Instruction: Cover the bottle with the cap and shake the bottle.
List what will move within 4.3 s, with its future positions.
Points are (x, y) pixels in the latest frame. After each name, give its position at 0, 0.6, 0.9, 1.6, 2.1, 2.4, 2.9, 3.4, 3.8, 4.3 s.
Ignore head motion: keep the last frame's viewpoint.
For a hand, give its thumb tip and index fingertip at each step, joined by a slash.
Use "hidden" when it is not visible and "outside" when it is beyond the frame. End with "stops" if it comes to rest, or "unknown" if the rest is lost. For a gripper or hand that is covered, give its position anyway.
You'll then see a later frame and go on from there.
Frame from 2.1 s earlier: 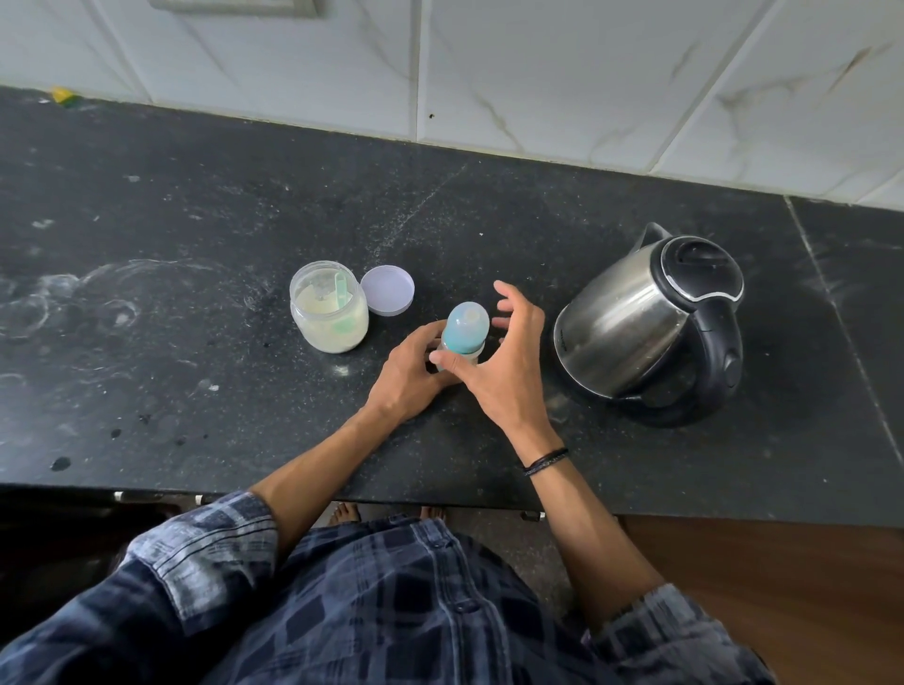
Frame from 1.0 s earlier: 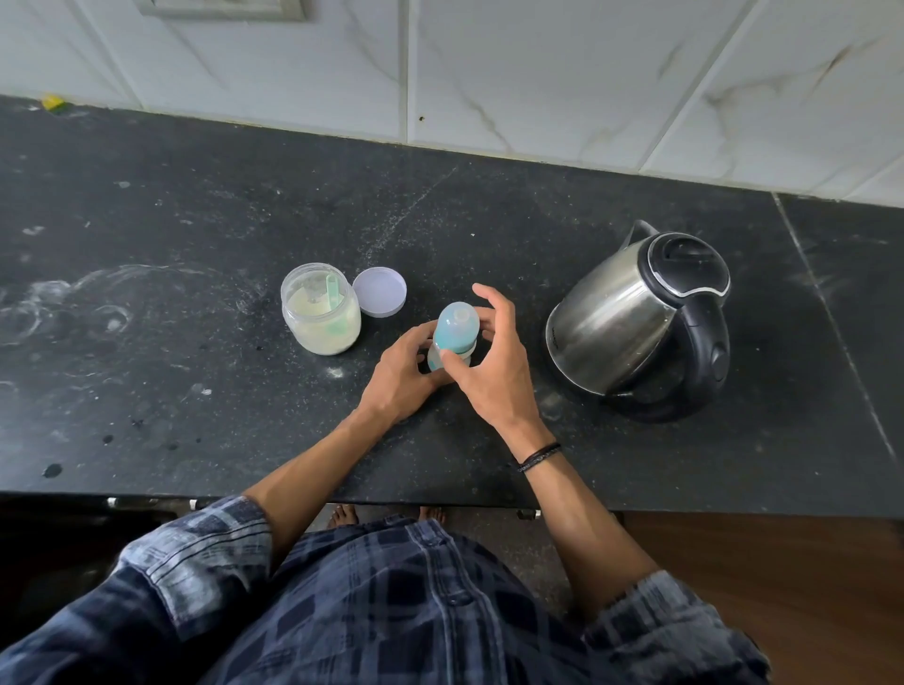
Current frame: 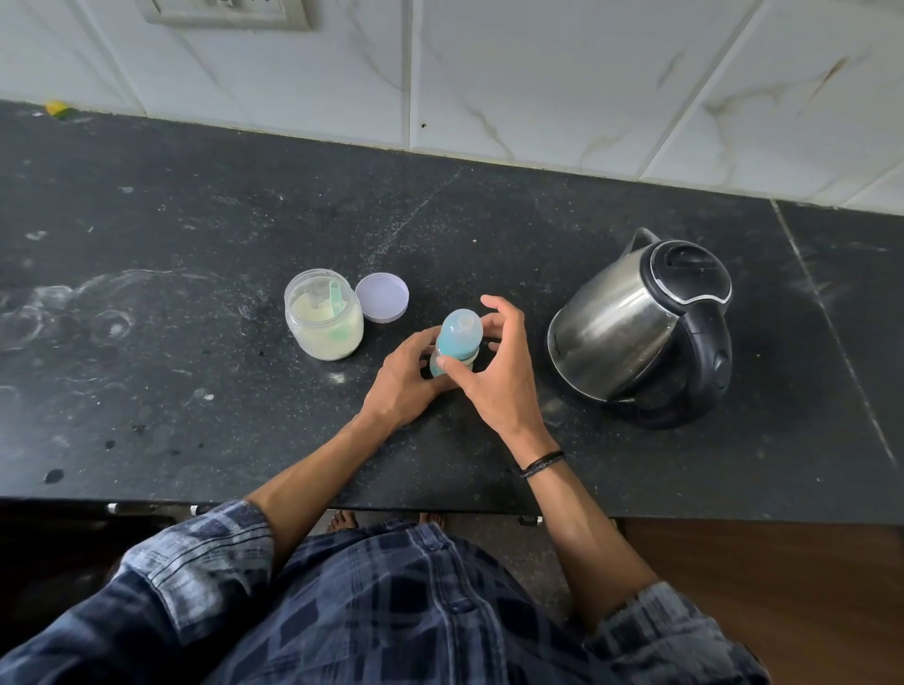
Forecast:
clear baby bottle with teal collar and cap: (456, 345) (457, 343) (457, 343) (456, 344) (457, 344) (457, 345) (457, 346) (457, 343) (468, 347) (508, 308)
left hand: (456, 376)/(446, 329) (459, 376)/(447, 328) (459, 377)/(446, 331) (459, 376)/(448, 329) (458, 377)/(449, 330) (457, 378)/(449, 330) (449, 372)/(448, 335) (445, 371)/(447, 338) (475, 380)/(461, 335) (447, 357)/(440, 321)
right hand: (441, 364)/(480, 303) (453, 367)/(483, 301) (448, 364)/(485, 299) (435, 361)/(481, 303) (440, 360)/(476, 301) (440, 363)/(472, 308) (428, 355)/(484, 306) (425, 353)/(482, 311) (445, 363)/(469, 326) (482, 320)/(512, 284)

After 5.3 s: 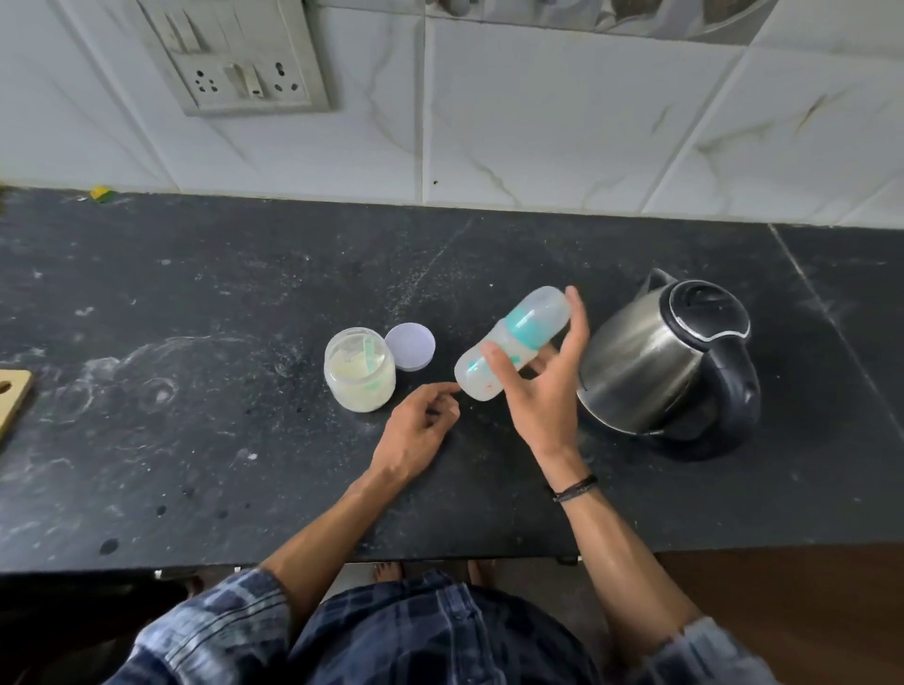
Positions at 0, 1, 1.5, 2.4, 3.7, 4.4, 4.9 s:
clear baby bottle with teal collar and cap: (511, 343) (572, 284) (578, 286) (582, 282) (552, 277) (550, 281) (562, 273)
left hand: (454, 411)/(461, 389) (468, 415)/(473, 398) (464, 418)/(469, 401) stops
right hand: (494, 340)/(580, 287) (538, 286)/(639, 237) (539, 289)/(647, 243) (544, 283)/(649, 232) (528, 281)/(622, 219) (535, 279)/(619, 227) (540, 273)/(635, 224)

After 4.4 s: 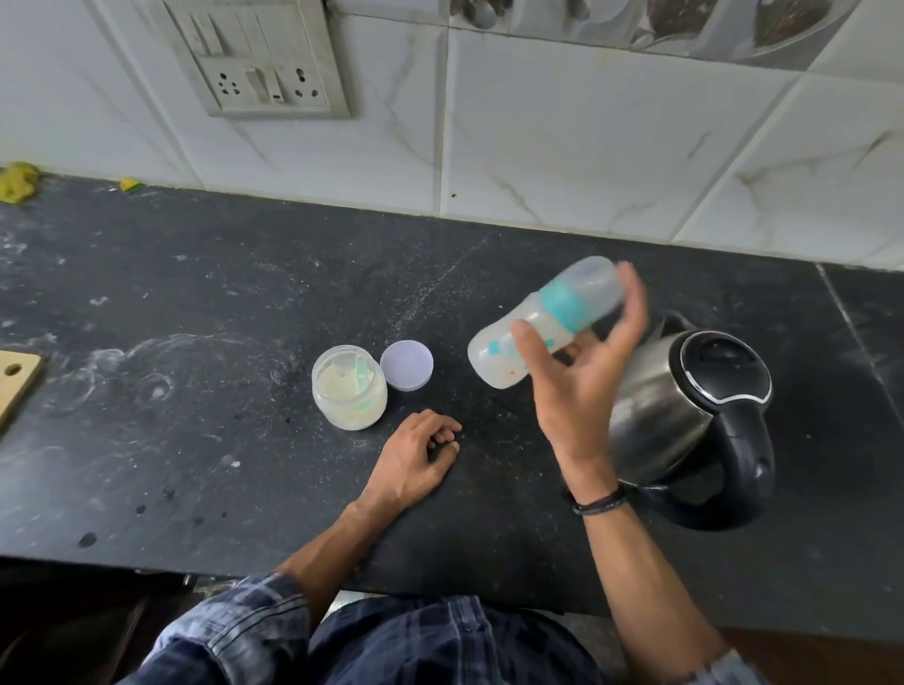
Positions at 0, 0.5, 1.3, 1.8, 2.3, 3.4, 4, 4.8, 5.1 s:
clear baby bottle with teal collar and cap: (545, 322) (558, 316) (569, 318) (588, 304) (583, 299) (615, 313) (576, 331) (552, 348) (540, 336)
right hand: (528, 319)/(626, 270) (534, 313)/(643, 270) (539, 313)/(635, 277) (548, 301)/(653, 266) (548, 301)/(667, 241) (565, 311)/(708, 265) (541, 333)/(648, 277) (524, 353)/(621, 299) (514, 344)/(607, 291)

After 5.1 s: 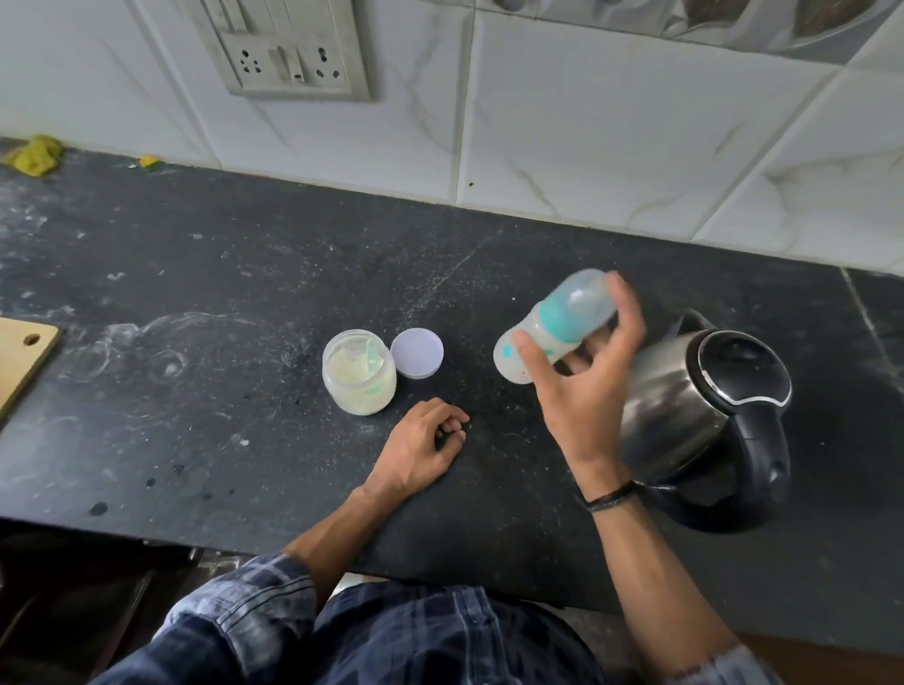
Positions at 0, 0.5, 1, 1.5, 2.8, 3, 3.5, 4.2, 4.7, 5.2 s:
clear baby bottle with teal collar and cap: (555, 326) (547, 325) (568, 324) (543, 333) (583, 319) (580, 316) (601, 318) (573, 328) (677, 299) (644, 292)
right hand: (527, 334)/(627, 283) (520, 332)/(618, 274) (542, 326)/(656, 276) (514, 340)/(604, 276) (561, 314)/(654, 267) (555, 315)/(649, 260) (573, 309)/(675, 275) (554, 323)/(651, 269) (635, 296)/(799, 272) (606, 289)/(766, 251)

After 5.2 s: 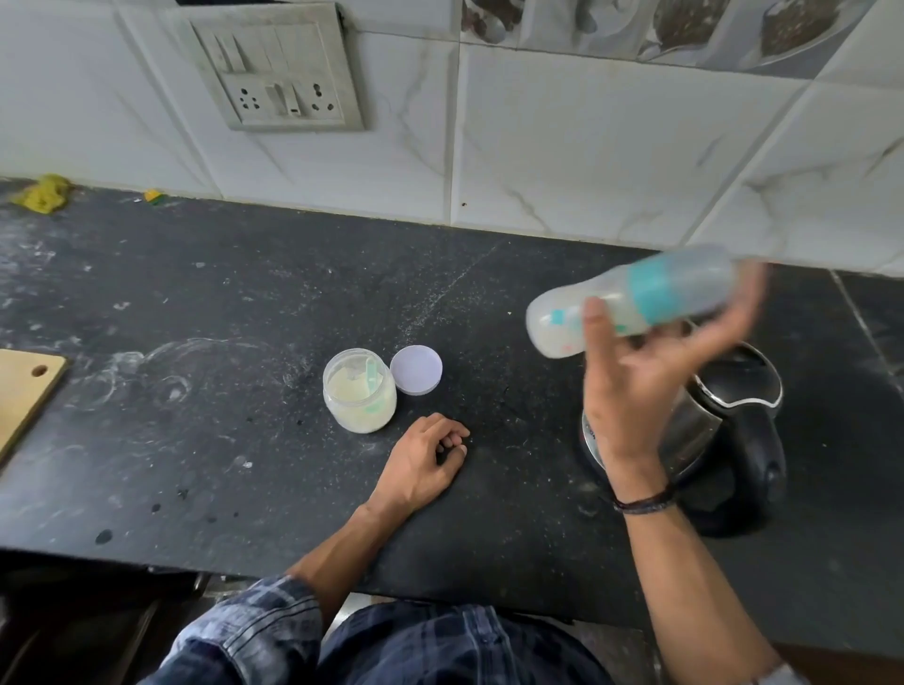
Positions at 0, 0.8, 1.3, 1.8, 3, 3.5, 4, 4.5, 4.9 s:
clear baby bottle with teal collar and cap: (629, 301) (595, 318) (586, 320) (595, 317) (599, 300) (614, 305) (593, 316) (608, 309) (601, 312)
right hand: (592, 300)/(742, 258) (575, 325)/(604, 293) (559, 321)/(635, 266) (577, 316)/(688, 268) (578, 296)/(688, 248) (595, 302)/(704, 256) (577, 310)/(690, 276) (584, 303)/(702, 265) (574, 306)/(692, 264)

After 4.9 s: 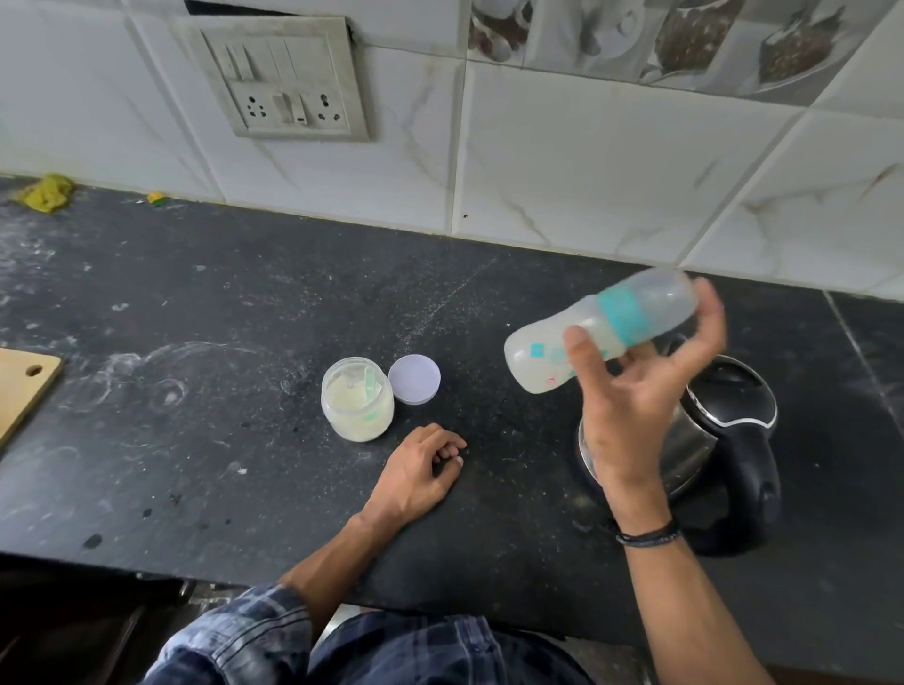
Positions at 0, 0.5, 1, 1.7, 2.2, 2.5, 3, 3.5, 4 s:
clear baby bottle with teal collar and cap: (600, 329) (598, 317) (606, 309) (647, 316) (642, 322) (657, 319) (638, 323) (617, 320) (603, 332)
right hand: (574, 323)/(691, 285) (575, 321)/(684, 265) (583, 306)/(687, 247) (612, 312)/(727, 276) (607, 317)/(723, 279) (620, 310)/(735, 291) (601, 320)/(725, 291) (585, 316)/(701, 278) (577, 329)/(691, 284)

